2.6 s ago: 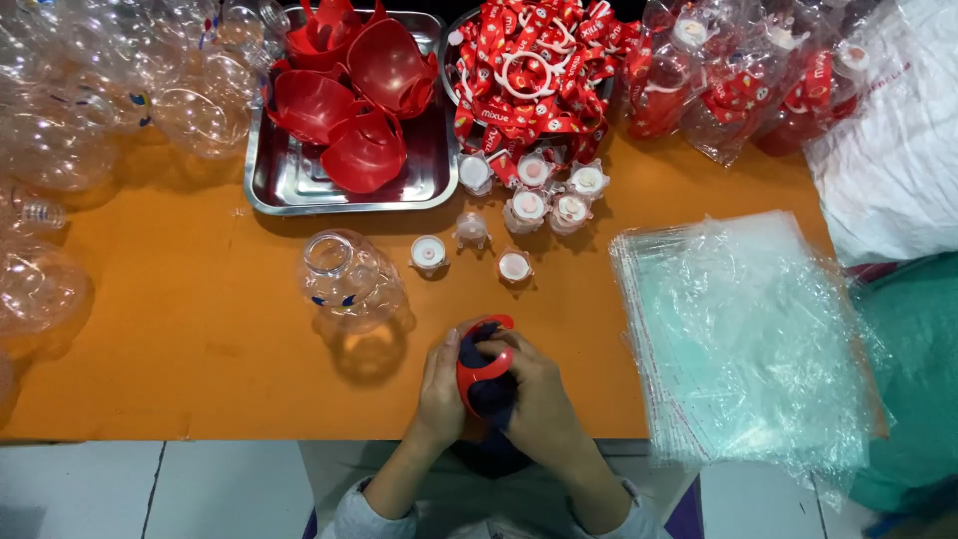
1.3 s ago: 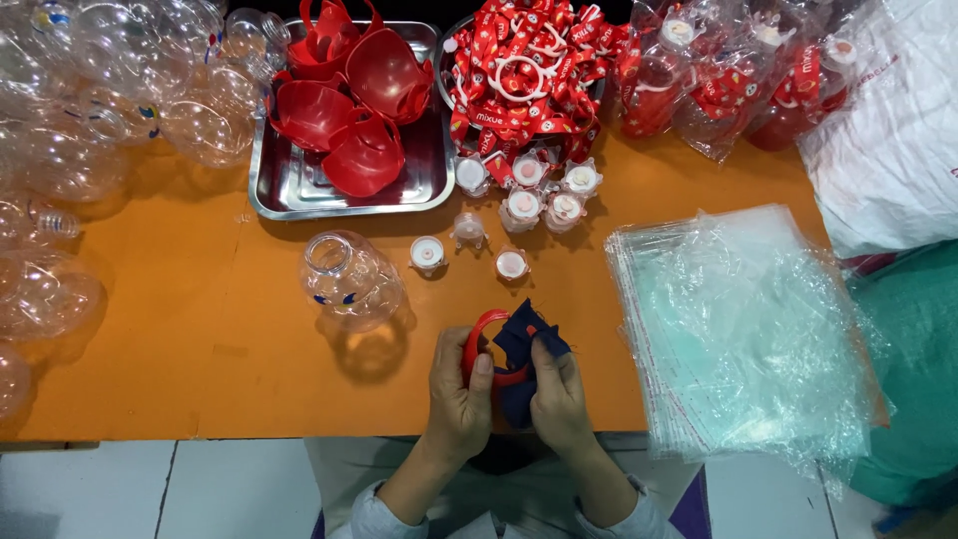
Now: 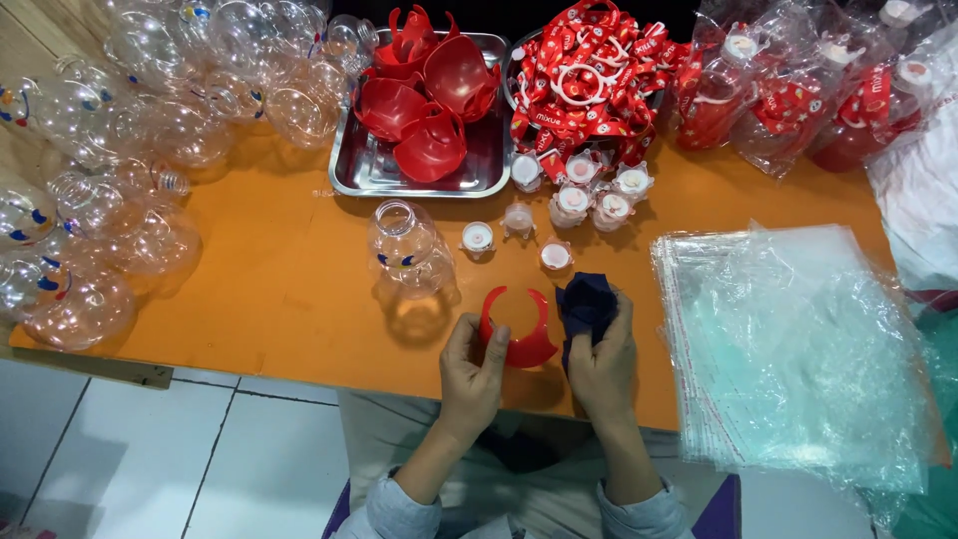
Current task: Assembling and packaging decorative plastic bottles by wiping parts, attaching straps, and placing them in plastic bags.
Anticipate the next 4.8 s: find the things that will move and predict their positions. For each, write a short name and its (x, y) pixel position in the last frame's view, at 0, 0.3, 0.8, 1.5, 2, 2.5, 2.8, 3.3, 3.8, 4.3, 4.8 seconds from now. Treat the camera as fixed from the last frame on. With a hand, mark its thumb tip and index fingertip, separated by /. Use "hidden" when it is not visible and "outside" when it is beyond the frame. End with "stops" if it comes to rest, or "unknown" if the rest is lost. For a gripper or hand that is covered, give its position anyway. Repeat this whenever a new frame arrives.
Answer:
red plastic cape-shaped shell: (519, 341) (522, 312) (530, 279) stops
dark blue cloth: (585, 311) (584, 314) (591, 311) (589, 305) (597, 310) (589, 309) (501, 323) (449, 368) (490, 357) (541, 350) (495, 405)
clear snowman-shaped bottle: (410, 252) (410, 252) (410, 252) (410, 252) (397, 260) (423, 276) (456, 319) (454, 290) (503, 339) (481, 347) (462, 349)
left hand: (506, 325)/(506, 344) (499, 305)/(506, 317) (521, 300)/(516, 282) (441, 279)/(350, 238) (441, 281)/(378, 242) (463, 310)/(408, 260) (488, 385)/(449, 281) (454, 328)/(442, 273) (473, 357)/(477, 287) (465, 368)/(451, 264) (441, 378)/(443, 308)
right hand: (586, 317)/(588, 292) (582, 322)/(593, 290) (582, 327)/(605, 288) (582, 322)/(608, 287) (589, 323)/(611, 290) (586, 324)/(607, 281) (469, 364)/(521, 281) (462, 442)/(487, 324) (487, 360)/(500, 297) (533, 347)/(501, 321) (458, 435)/(515, 319)

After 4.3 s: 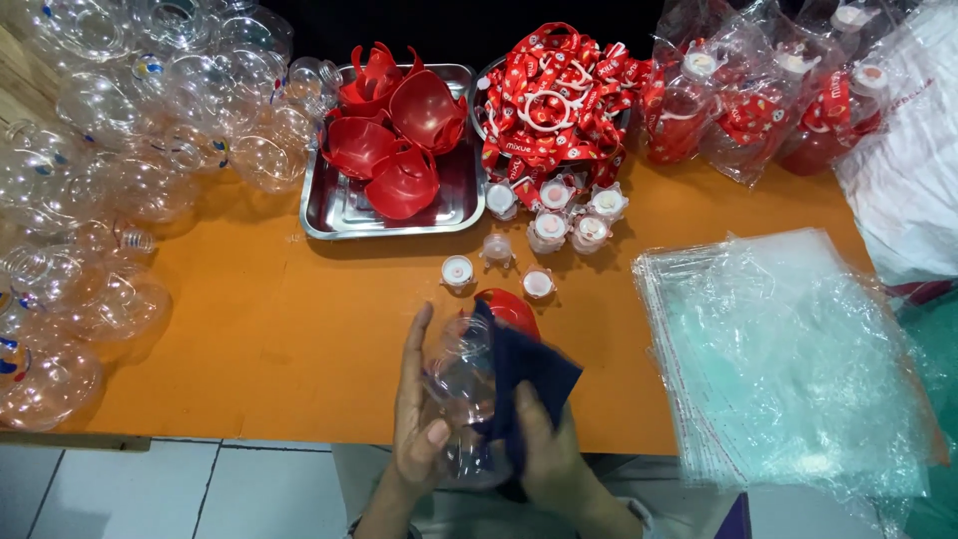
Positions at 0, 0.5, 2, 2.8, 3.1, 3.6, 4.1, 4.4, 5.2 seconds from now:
dark blue cloth: (528, 383) (482, 455) (570, 456) (574, 433) (582, 412) (514, 438) (521, 394) (520, 391) (525, 429)
clear snowman-shaped bottle: (464, 392) (446, 392) (512, 409) (498, 400) (521, 403) (500, 376) (509, 451) (509, 441) (477, 374)
left hand: (446, 423)/(427, 305) (427, 426)/(425, 348) (539, 427)/(502, 356) (529, 432)/(478, 359) (563, 460)/(496, 321) (484, 406)/(495, 337) (471, 388)/(485, 422) (505, 407)/(485, 420) (461, 437)/(481, 309)
right hand: (519, 383)/(485, 355) (446, 493)/(497, 358) (535, 475)/(554, 385) (593, 406)/(568, 361) (598, 356)/(565, 347) (518, 426)/(537, 350) (508, 362)/(504, 309) (501, 353)/(484, 329) (516, 433)/(523, 383)

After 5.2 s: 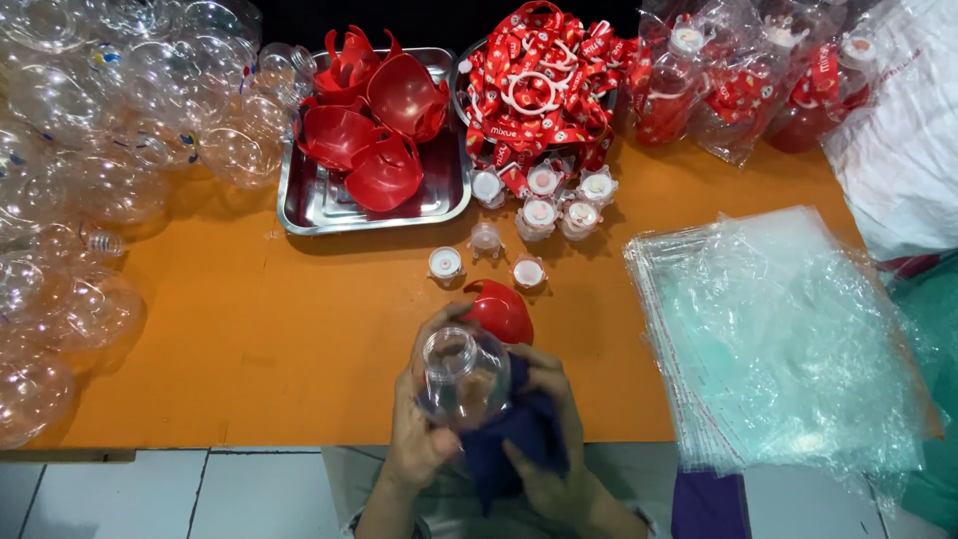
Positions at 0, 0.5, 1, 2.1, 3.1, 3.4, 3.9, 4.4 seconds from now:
red plastic cape-shaped shell: (498, 313) (498, 313) (498, 313) (493, 354) (467, 384) (466, 382) (490, 356) (478, 367)
dark blue cloth: (516, 434) (520, 435) (589, 296) (566, 304) stops
clear snowman-shaped bottle: (465, 377) (472, 401) (396, 340) (402, 331) (447, 351) (447, 349) (474, 351) (472, 359)
left hand: (449, 446)/(469, 309) (510, 461)/(462, 352) (409, 365)/(366, 310) (395, 343)/(369, 297) (458, 380)/(418, 302) (464, 388)/(418, 301) (513, 425)/(424, 303) (505, 432)/(428, 302)
right hand: (508, 437)/(514, 385) (530, 368)/(474, 360) (586, 275)/(607, 254) (475, 403)/(503, 309) (456, 421)/(480, 345) (449, 414)/(486, 328) (526, 378)/(498, 317) (506, 387)/(496, 312)

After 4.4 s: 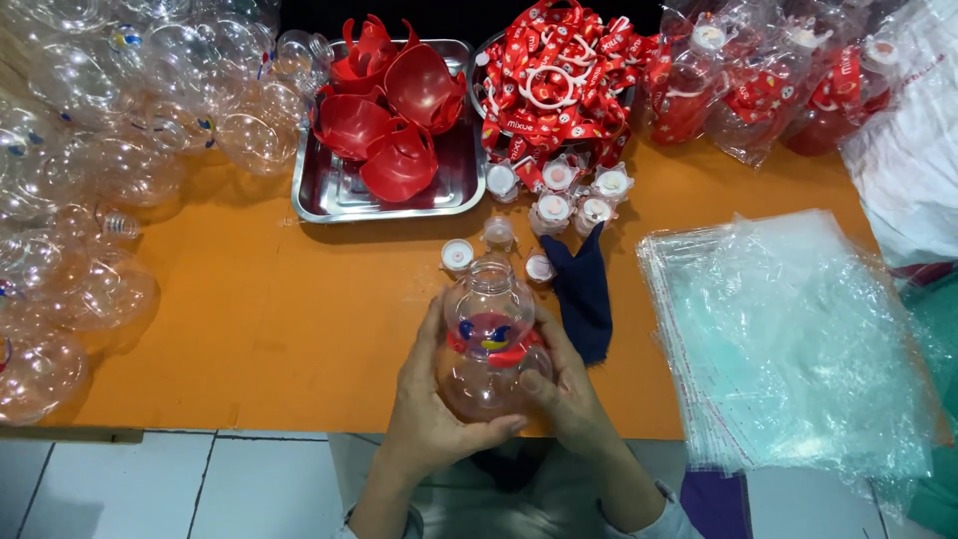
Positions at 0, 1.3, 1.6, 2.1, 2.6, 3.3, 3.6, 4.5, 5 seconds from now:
red plastic cape-shaped shell: (497, 352) (473, 317) stops
clear snowman-shaped bottle: (491, 344) (474, 329) stops
red printed strap with pink ring: (549, 85) (549, 85) (549, 85) (549, 85) (549, 85) (540, 91) (555, 13) outside (840, 32)
left hand: (523, 416)/(448, 287) (491, 385)/(434, 306) (488, 381)/(432, 304) (491, 383)/(415, 297) (442, 365)/(415, 301) (432, 364)/(423, 312) (433, 364)/(422, 312) (382, 255)/(375, 184) (651, 244)/(663, 176)
right hand: (525, 372)/(514, 300) (478, 383)/(502, 307) (481, 377)/(510, 304) (522, 353)/(526, 307) (582, 115)/(590, 107) (550, 75)/(553, 85) outside outside outside

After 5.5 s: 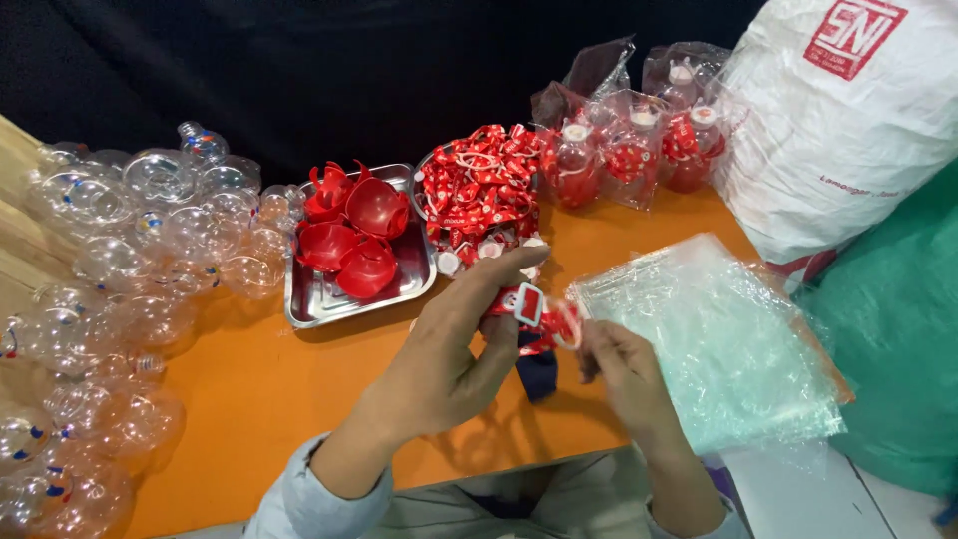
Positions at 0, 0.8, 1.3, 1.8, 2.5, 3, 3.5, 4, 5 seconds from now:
red printed strap with pink ring: (536, 313) (542, 331) (545, 379) (489, 376) (415, 309) (462, 347) (452, 361) (433, 383) (429, 404)
left hand: (504, 318)/(540, 255) (529, 331)/(581, 233) (541, 332)/(561, 332) (446, 306)/(464, 273) (238, 301)/(240, 261) (415, 422)/(380, 327) (452, 414)/(447, 319) (391, 383)/(402, 382) (408, 382)/(410, 379)
right hand: (592, 328)/(579, 360) (550, 342)/(573, 278) (557, 362)/(581, 317) (569, 368)/(564, 333) (542, 340)/(554, 294) (499, 315)/(485, 297) (434, 400)/(427, 278) (461, 355)/(445, 355) (440, 360)/(444, 358)

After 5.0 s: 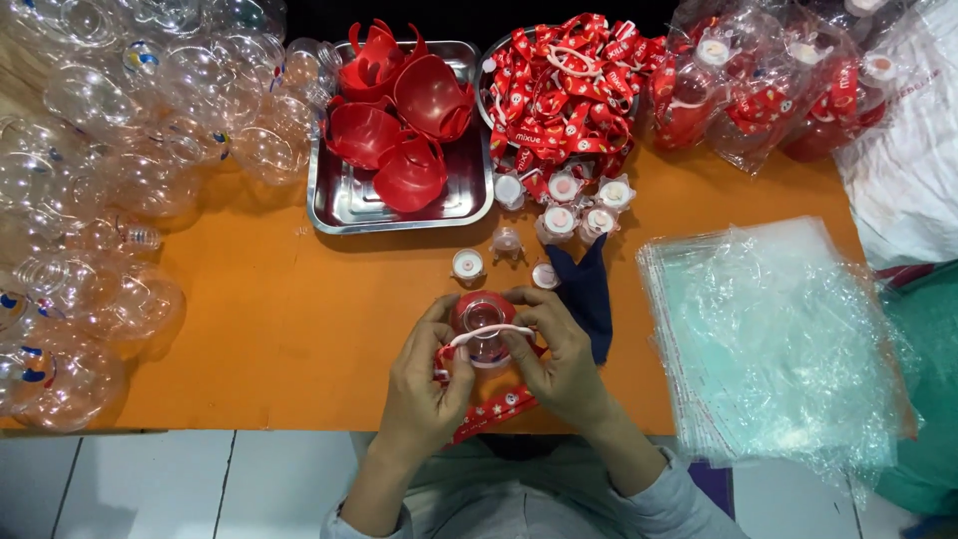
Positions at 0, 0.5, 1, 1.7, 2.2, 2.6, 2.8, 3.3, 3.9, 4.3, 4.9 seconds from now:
red plastic cape-shaped shell: (485, 307) (485, 307) (485, 307) (485, 307) (485, 307) (485, 307) (485, 307) (485, 307) (507, 318) (522, 337) (546, 342)
clear snowman-shaped bottle: (484, 328) (484, 328) (484, 328) (484, 328) (484, 328) (484, 328) (484, 328) (484, 328) (496, 349) (507, 346) (529, 347)
red printed strap with pink ring: (485, 382) (485, 383) (489, 383) (489, 384) (495, 387) (494, 389) (489, 393) (484, 396) (476, 401) (465, 397) (462, 380)
left hand: (463, 349)/(462, 343) (479, 351)/(467, 299) (477, 340)/(470, 299) (464, 316)/(478, 302) (466, 310)/(473, 322) (460, 317)/(462, 339) (463, 316)/(461, 337) (470, 326)/(462, 340) (459, 331)/(466, 347) (461, 343)/(472, 341) (449, 344)/(461, 335)
right hand: (507, 334)/(508, 329) (503, 340)/(503, 291) (506, 335)/(502, 299) (512, 298)/(497, 299) (520, 302)/(520, 317) (528, 312)/(523, 334) (530, 311)/(527, 338) (539, 313)/(529, 339) (485, 392)/(510, 310) (499, 388)/(507, 311) (509, 396)/(523, 313)

